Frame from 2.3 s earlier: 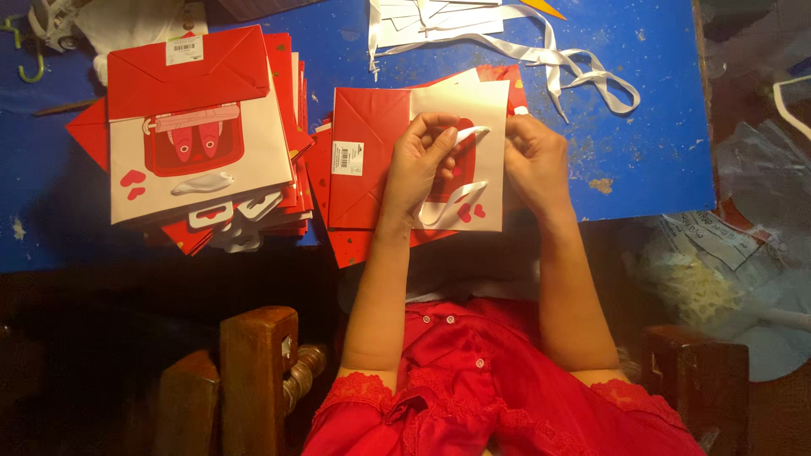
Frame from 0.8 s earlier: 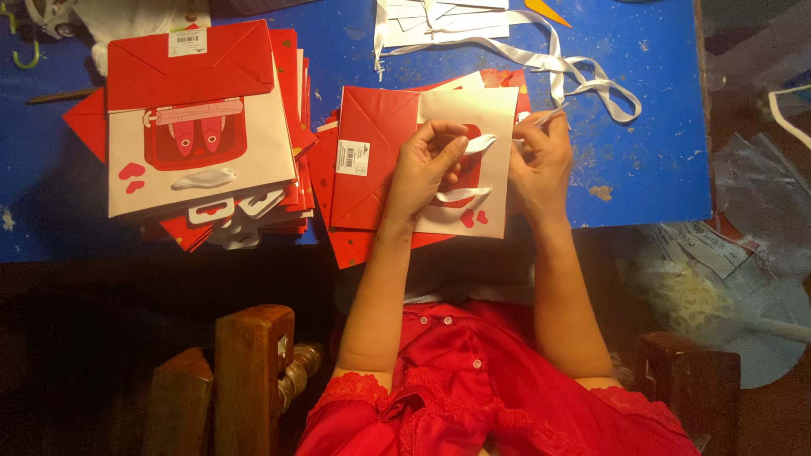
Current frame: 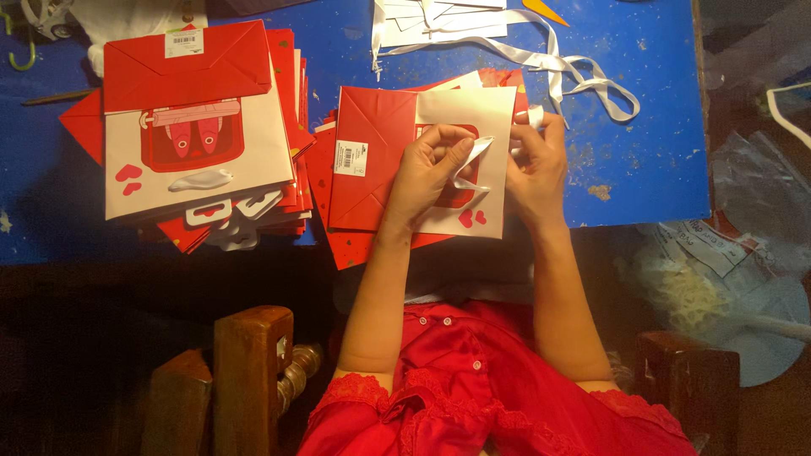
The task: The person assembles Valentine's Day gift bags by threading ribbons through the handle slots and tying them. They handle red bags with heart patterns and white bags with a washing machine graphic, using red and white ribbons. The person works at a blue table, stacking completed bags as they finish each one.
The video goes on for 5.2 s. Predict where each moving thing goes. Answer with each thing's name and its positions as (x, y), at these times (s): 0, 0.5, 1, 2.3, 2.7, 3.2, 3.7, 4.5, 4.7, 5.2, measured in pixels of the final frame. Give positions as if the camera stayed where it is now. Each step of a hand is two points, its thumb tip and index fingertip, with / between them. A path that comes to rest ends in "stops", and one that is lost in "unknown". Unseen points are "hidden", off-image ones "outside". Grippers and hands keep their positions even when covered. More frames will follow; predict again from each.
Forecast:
white and red gift bag with pink graphic: (422, 158) (422, 159) (422, 160) (431, 158) (432, 167) (439, 161) (414, 89) (190, 124) stops
white satin ribbon: (468, 165) (470, 163) (488, 165) (468, 174) (467, 182) (506, 211) (393, 202) (191, 185) stops
left hand: (469, 143)/(473, 139) (467, 140)/(471, 133) (476, 144)/(479, 133) (462, 205)/(454, 204) (459, 213)/(455, 208) (508, 248)/(499, 234) (460, 241)/(448, 238) (402, 202)/(391, 188) (475, 174)/(464, 142) (488, 187)/(471, 127)
right hand: (495, 148)/(502, 128) (511, 137)/(514, 130) (562, 122)/(551, 119) (462, 224)/(467, 216) (539, 191)/(544, 162) (532, 182)/(540, 135) (494, 159)/(538, 112) (417, 190)/(409, 153) (534, 127)/(527, 111) (553, 123)/(562, 121)

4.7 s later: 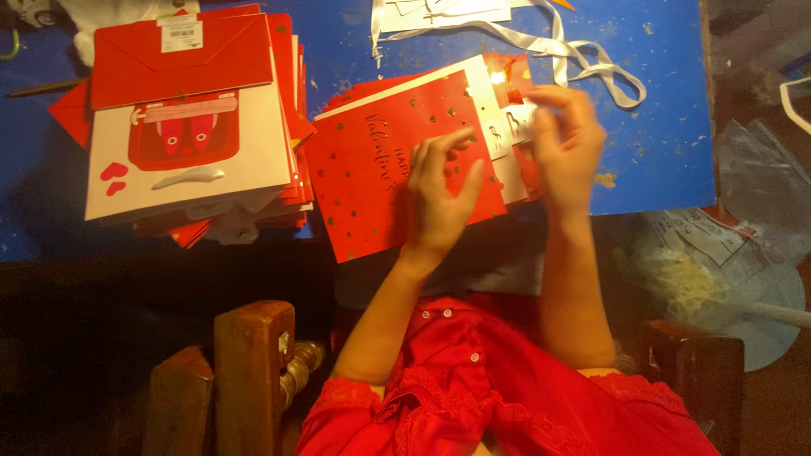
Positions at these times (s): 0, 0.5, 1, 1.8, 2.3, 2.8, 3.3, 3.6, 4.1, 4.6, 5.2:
white satin ribbon: (559, 42) (554, 55) (532, 84) (516, 120) (519, 125) (505, 121) (448, 183) (448, 180) (452, 185) (463, 188) (448, 192)
left hand: (477, 164)/(466, 130) (490, 177)/(474, 115) (469, 182)/(471, 133) (462, 186)/(458, 159) (463, 186)/(464, 177) (401, 162)/(409, 158) (452, 183)/(416, 127) (469, 184)/(446, 141) (433, 176)/(420, 141) (472, 198)/(463, 154) (466, 187)/(464, 181)
right hand: (537, 115)/(530, 99) (555, 112)/(564, 110) (531, 145)/(531, 131) (473, 187)/(480, 177) (476, 187)/(483, 175) (478, 187)/(481, 173) (480, 185)/(482, 170) (480, 186)/(482, 170) (479, 187)/(483, 173) (482, 187)/(487, 176) (481, 196)/(492, 189)

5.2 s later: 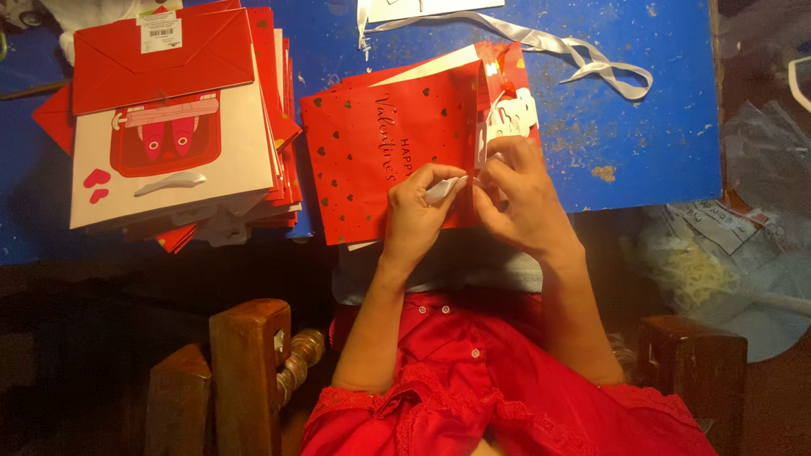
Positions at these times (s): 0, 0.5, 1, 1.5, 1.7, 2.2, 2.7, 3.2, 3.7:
white satin ribbon: (441, 189) (432, 178) (427, 156) (431, 185) (429, 186) (416, 170) (405, 218) (409, 224) (440, 198)
left hand: (462, 182)/(459, 175) (446, 169)/(444, 168) (420, 166)/(417, 147) (459, 179)/(457, 175) (456, 179)/(454, 175) (410, 163)/(415, 166) (316, 172)/(331, 141) (366, 156)/(374, 138) (457, 132)/(454, 126)
right hand: (477, 191)/(487, 184) (471, 181)/(476, 172) (477, 176)/(478, 170) (473, 184)/(472, 172) (475, 182)/(477, 169) (476, 171)/(478, 161) (498, 151)/(494, 149) (491, 146)/(491, 139) (489, 154)/(497, 134)

